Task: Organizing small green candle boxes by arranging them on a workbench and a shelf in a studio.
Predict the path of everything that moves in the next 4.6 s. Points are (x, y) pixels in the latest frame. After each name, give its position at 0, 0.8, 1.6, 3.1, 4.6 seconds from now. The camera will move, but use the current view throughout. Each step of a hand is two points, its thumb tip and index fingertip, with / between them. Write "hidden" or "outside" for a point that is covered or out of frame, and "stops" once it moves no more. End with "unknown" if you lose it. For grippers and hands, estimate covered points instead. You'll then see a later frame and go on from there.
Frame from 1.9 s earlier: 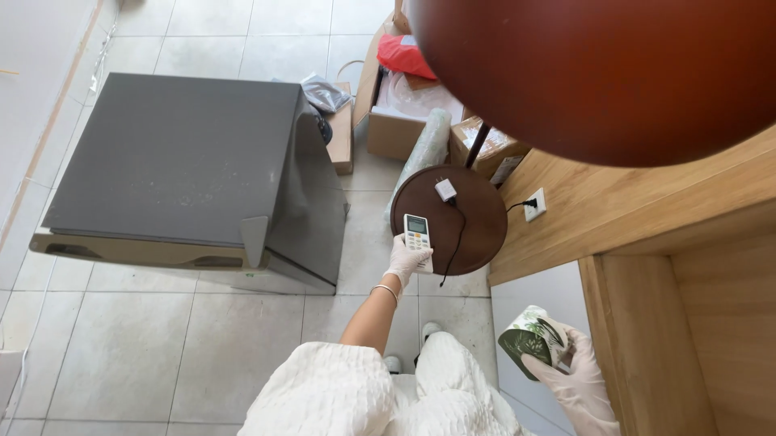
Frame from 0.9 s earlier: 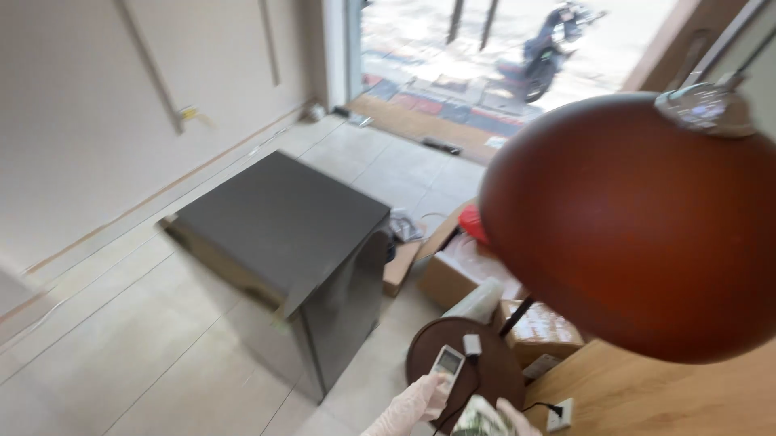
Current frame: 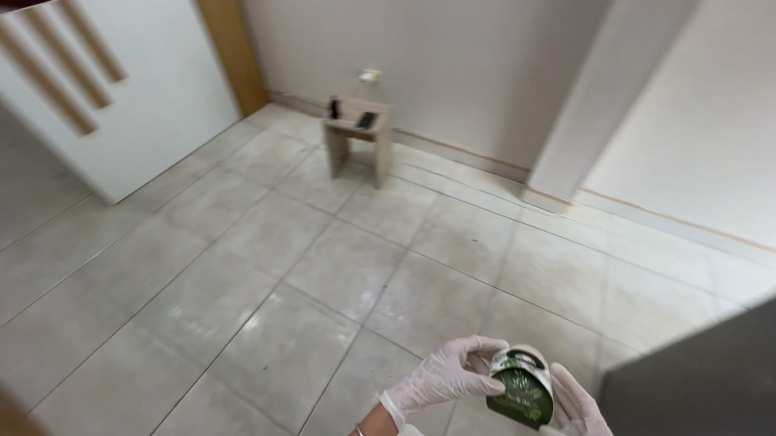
green leaf-print candle box: (521, 386) (281, 223) (106, 170) outside outside
left hand: (501, 391)/(504, 349) (255, 221)/(253, 223) (96, 180)/(80, 181) outside outside
right hand: (552, 424)/(557, 374) (309, 230)/(302, 214) (122, 166)/(127, 170) outside outside

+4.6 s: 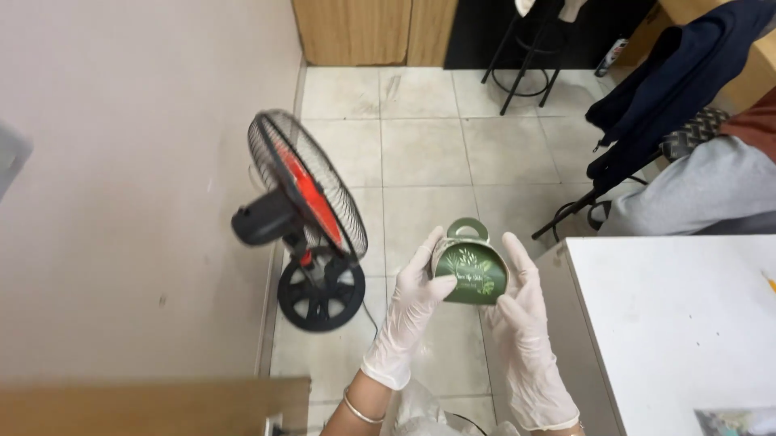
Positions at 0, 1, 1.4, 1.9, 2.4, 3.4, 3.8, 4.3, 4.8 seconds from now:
green leaf-print candle box: (468, 268) (547, 32) (550, 16) outside outside outside outside outside (760, 3)
left hand: (452, 278)/(442, 233) (547, 28)/(539, 14) (547, 2)/outside outside outside outside (734, 6)/outside (740, 19)/(752, 9) (745, 16)/(755, 11)
right hand: (494, 294)/(512, 240) (554, 42)/(557, 41) (562, 21)/(555, 26) outside/(601, 1) outside outside outside outside (763, 1)/outside

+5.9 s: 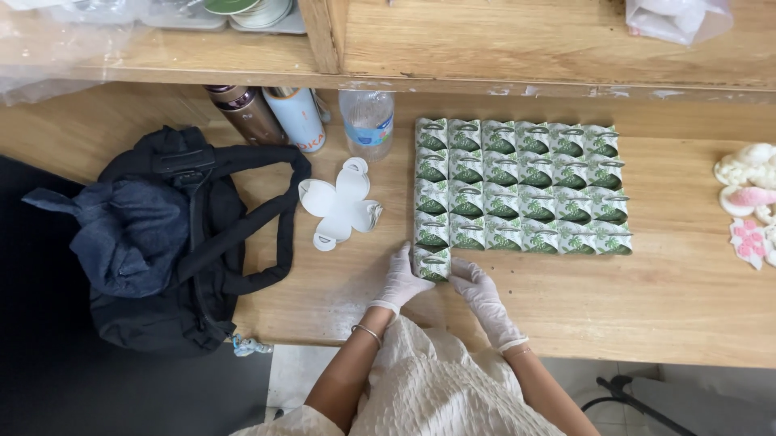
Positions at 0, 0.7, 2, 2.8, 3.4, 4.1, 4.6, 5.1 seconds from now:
left hand: (437, 281)/(408, 240) (406, 310)/(381, 284) outside outside outside outside outside unknown
right hand: (450, 278)/(448, 262) (448, 293)/(441, 282) outside outside outside outside outside outside

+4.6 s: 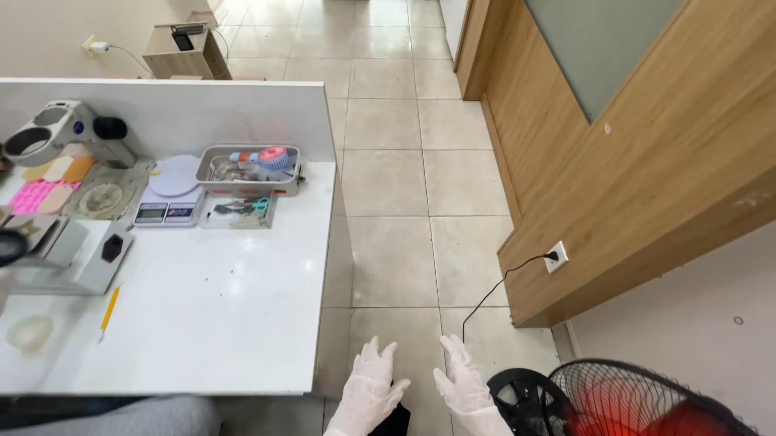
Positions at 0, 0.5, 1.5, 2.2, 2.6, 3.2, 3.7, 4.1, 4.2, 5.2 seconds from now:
left hand: (404, 385)/(391, 345) (391, 167)/(390, 137) (389, 27)/(382, 13) outside outside outside outside outside outside outside
right hand: (437, 372)/(445, 338) (438, 210)/(456, 182) (403, 35)/(411, 15) outside outside outside outside outside outside outside

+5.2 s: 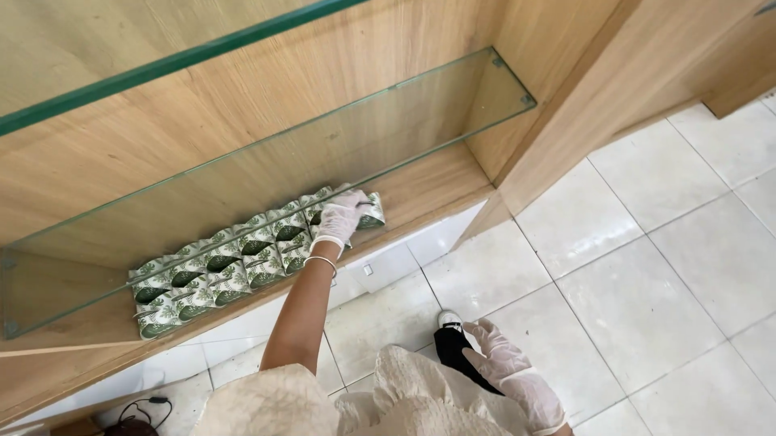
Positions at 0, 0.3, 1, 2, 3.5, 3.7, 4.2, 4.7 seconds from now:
green leaf-print candle box: (369, 212) (409, 234) (486, 250) (548, 253) (514, 245) (509, 246) (528, 275) (521, 275)
left hand: (367, 206)/(364, 201) (400, 216)/(392, 213) (467, 228)/(469, 200) (539, 340)/(533, 273) (500, 274)/(459, 219) (479, 262)/(460, 220) (507, 289)/(495, 234) (510, 291)/(493, 240)
right hand: (467, 355)/(469, 328) (462, 330)/(459, 313) (506, 260)/(485, 235) (565, 275)/(569, 236) (496, 331)/(567, 284) (525, 308)/(611, 254) (535, 298)/(566, 241) (527, 297)/(557, 244)

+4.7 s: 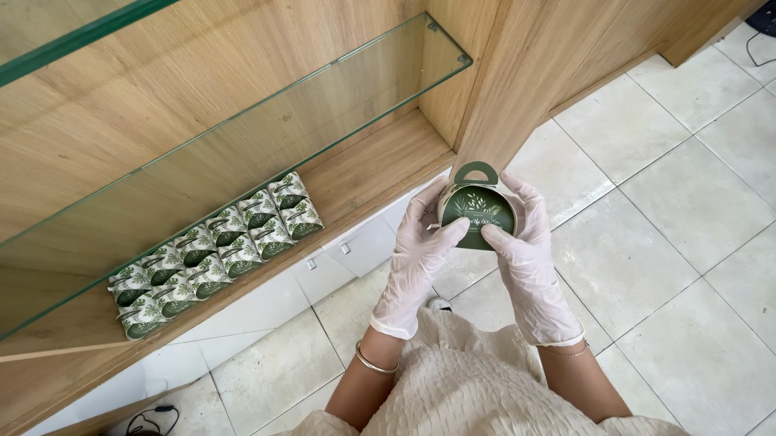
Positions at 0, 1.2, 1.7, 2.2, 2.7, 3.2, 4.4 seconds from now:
green leaf-print candle box: (477, 211) (484, 187) (462, 190) (486, 207) (494, 206) (472, 204) (510, 248)
left hand: (465, 224)/(446, 181) (484, 245)/(427, 177) (455, 228)/(409, 177) (473, 240)/(427, 180) (469, 236)/(423, 185) (474, 259)/(426, 191) (530, 285)/(492, 205)
right hand: (484, 230)/(508, 178) (474, 232)/(553, 178) (466, 250)/(533, 189) (507, 210)/(513, 176) (487, 221)/(545, 179) (446, 256)/(541, 208) (562, 239)/(536, 209)

